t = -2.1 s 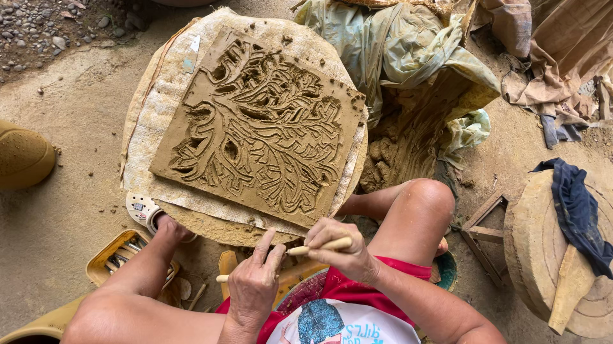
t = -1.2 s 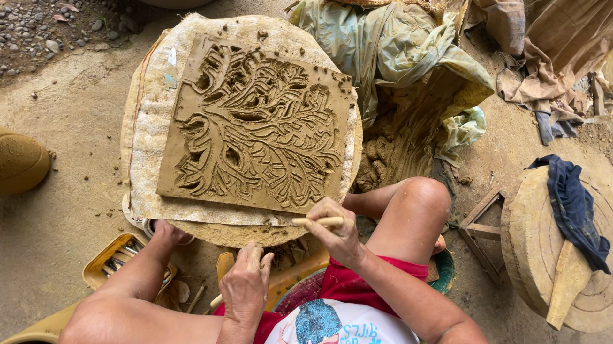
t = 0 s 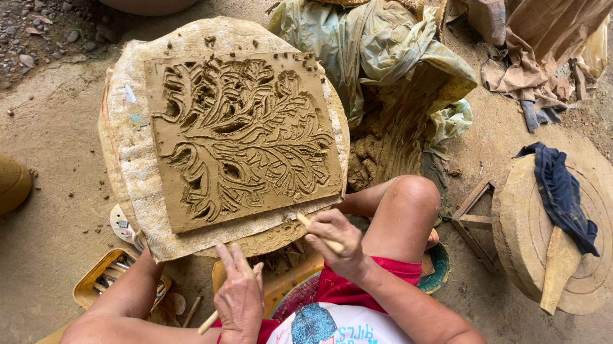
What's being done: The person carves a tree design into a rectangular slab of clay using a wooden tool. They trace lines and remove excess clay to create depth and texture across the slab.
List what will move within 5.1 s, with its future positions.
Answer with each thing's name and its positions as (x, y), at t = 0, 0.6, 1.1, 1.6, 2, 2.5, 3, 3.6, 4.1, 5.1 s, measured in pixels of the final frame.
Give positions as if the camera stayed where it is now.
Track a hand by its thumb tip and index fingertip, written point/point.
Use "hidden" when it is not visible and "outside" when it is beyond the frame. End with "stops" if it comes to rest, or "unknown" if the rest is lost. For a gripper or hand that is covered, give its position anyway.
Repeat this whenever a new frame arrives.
wooden-handled carving tool: (319, 232) (293, 215) (299, 217) (310, 208) (329, 189) (321, 175) (321, 182) (322, 192) (313, 188) (297, 262)
wooden stick tool: (218, 312) (218, 313) (222, 314) (221, 317) (220, 316) (213, 315) (206, 318) (214, 319) (205, 321) (218, 304)
left hand: (258, 265)/(231, 244) (267, 268)/(242, 246) (271, 268)/(248, 243) (269, 270)/(251, 245) (269, 270)/(249, 244) (260, 272)/(246, 245) (253, 273)/(238, 244) (260, 268)/(234, 251) (250, 271)/(230, 255) (271, 270)/(268, 246)
right hand: (306, 235)/(306, 230) (291, 228)/(289, 220) (296, 223)/(295, 215) (310, 219)/(308, 214) (322, 187)/(324, 193) (313, 175)/(318, 177) (315, 186)/(318, 185) (314, 195)/(319, 194) (307, 194)/(311, 190) (293, 268)/(295, 265)

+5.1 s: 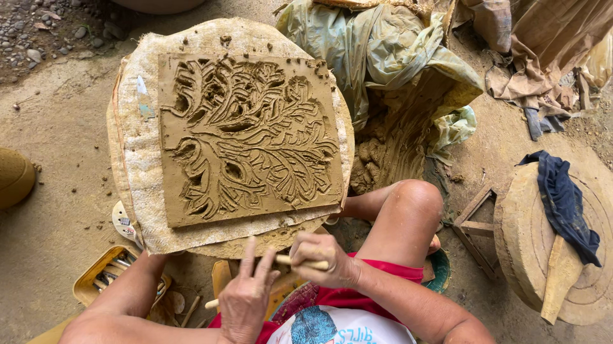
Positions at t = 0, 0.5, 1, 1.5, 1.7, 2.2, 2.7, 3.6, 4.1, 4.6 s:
wooden-handled carving tool: (300, 262) (317, 216) (324, 210) (336, 212) (329, 201) (328, 196) (325, 198) (320, 206) (314, 213) (302, 163)
wooden stick tool: (220, 302) (204, 319) (211, 314) (212, 312) (217, 321) (224, 319) (231, 317) (243, 312) (236, 315) (205, 322)
left hand: (274, 269)/(272, 245) (250, 274)/(236, 256) (256, 266)/(243, 274) (266, 267)/(247, 272) (267, 272)/(241, 246) (274, 274)/(251, 248) (282, 273)/(258, 247) (288, 271)/(266, 246) (276, 272)/(254, 248) (251, 267)/(227, 248)
right hand: (296, 268)/(298, 265) (311, 219)/(314, 217) (320, 210)/(320, 215) (331, 212)/(331, 215) (322, 196)/(323, 197) (320, 192)/(323, 191) (318, 194)/(321, 193) (314, 200)/(315, 201) (306, 207)/(311, 209) (296, 167)/(294, 166)

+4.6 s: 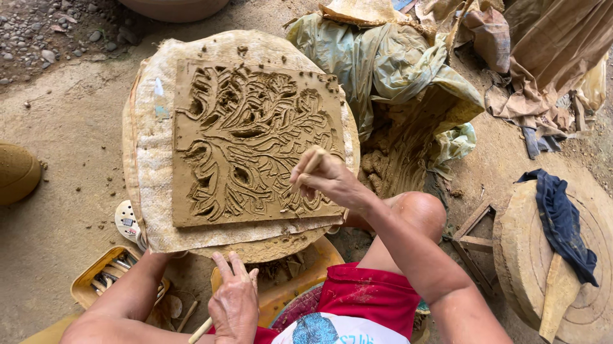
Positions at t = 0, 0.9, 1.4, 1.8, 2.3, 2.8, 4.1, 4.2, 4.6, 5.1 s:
wooden-handled carving tool: (307, 169) (262, 181) (262, 181) (268, 181) (293, 179) (295, 193) (327, 214) (326, 213) (321, 214) (319, 219)
wooden stick tool: (205, 327) (184, 323) (182, 324) (180, 326) (179, 325) (182, 324) (212, 327) (214, 326) (226, 320) (240, 317)
left hand: (253, 272)/(228, 252) (229, 271)/(202, 247) (228, 267)/(197, 245) (226, 264)/(196, 245) (226, 264)/(196, 244) (229, 264)/(199, 244) (261, 277)/(240, 251) (266, 275)/(244, 252) (280, 276)/(257, 250) (294, 277)/(275, 249)
right hand: (302, 173)/(300, 172) (260, 198)/(268, 189) (260, 198)/(268, 188) (264, 198)/(274, 188) (283, 185)/(291, 182) (281, 199)/(294, 197) (319, 210)/(320, 212) (318, 209)/(319, 211) (313, 208)/(317, 208) (314, 215)/(316, 214)

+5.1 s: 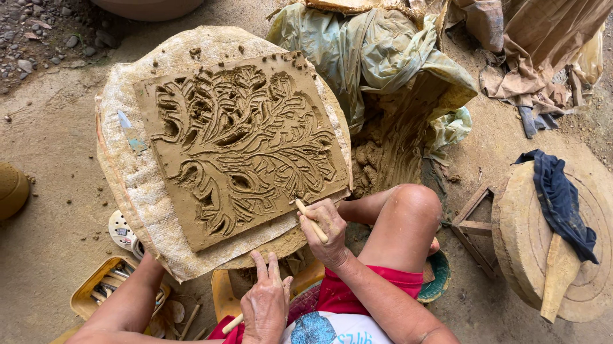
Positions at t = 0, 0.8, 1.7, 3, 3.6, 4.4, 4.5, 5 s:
wooden-handled carving tool: (310, 220) (339, 239) (324, 171) (307, 220) (292, 212) (297, 219) (299, 219) (331, 216)
wooden stick tool: (237, 321) (219, 327) (224, 329) (219, 328) (226, 328) (221, 333) (220, 332) (210, 330)
left hand: (290, 278)/(269, 251) (274, 280)/(261, 288) (276, 285)/(257, 288) (272, 288)/(254, 293) (275, 289)/(256, 292) (272, 287)/(251, 284) (270, 289)/(251, 292) (260, 284)/(244, 288)
right hand: (305, 216)/(308, 216) (325, 246)/(331, 244) (316, 172)/(321, 170) (295, 215)/(297, 215) (283, 207)/(286, 202) (293, 218)/(292, 210) (295, 220)/(294, 211) (320, 212)/(320, 213)

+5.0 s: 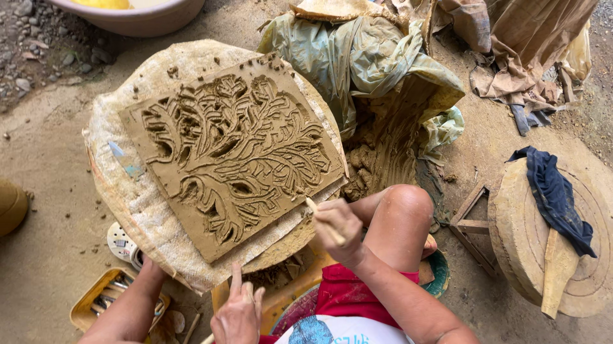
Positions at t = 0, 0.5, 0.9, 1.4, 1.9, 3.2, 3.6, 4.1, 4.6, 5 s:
wooden-handled carving tool: (324, 220) (316, 277) (317, 180) (309, 173) (307, 173) (308, 188) (319, 186) (323, 232) (290, 218) (289, 211)
wooden stick tool: (210, 339) (230, 317) (215, 337) (210, 339) (211, 339) (222, 336) (227, 332) (230, 323) (237, 331) (244, 330)
left hand: (258, 291)/(244, 296) (284, 287)/(280, 279) (260, 292)/(254, 272) (258, 291)/(251, 274) (261, 291)/(252, 275) (273, 288)/(261, 266) (276, 285)/(268, 269) (278, 275)/(270, 275) (286, 288)/(265, 259) (289, 290)/(271, 261)
right hand: (313, 217)/(313, 217) (312, 290)/(310, 283) (315, 177)/(324, 166) (304, 171)/(313, 159) (302, 170)/(309, 158) (298, 185)/(306, 192) (313, 180)/(316, 183) (315, 238)/(316, 240) (283, 221)/(287, 217) (283, 211)/(285, 206)

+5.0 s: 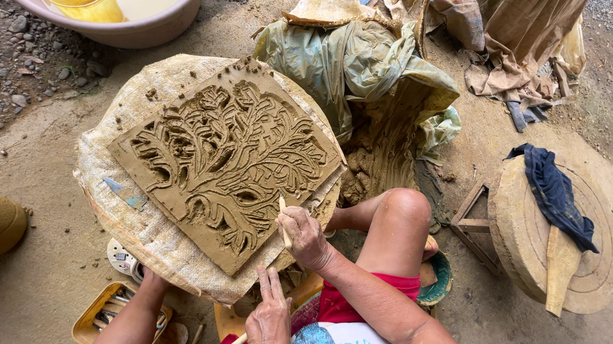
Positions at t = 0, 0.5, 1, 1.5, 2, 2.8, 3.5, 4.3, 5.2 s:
wooden-handled carving tool: (284, 221) (287, 214) (293, 215) (320, 183) (301, 184) (295, 191) (305, 288) (283, 169) (270, 171)
wooden stick tool: (241, 339) (245, 337) (246, 334) (240, 337) (233, 340) (228, 343) (239, 328) outside outside
left hand: (287, 298)/(268, 269) (289, 297)/(274, 268) (293, 297)/(276, 266) (285, 297)/(271, 268) (278, 299)/(264, 270) (276, 300)/(262, 271) (291, 296)/(286, 285) (265, 297)/(249, 276) (259, 301)/(247, 278)
right hand: (279, 221)/(281, 216) (282, 213)/(284, 209) (288, 214)/(290, 215) (315, 180)/(316, 180) (289, 184)/(299, 186) (289, 192)/(293, 191) (302, 301)/(297, 295) (279, 180)/(280, 164) (271, 183)/(268, 165)

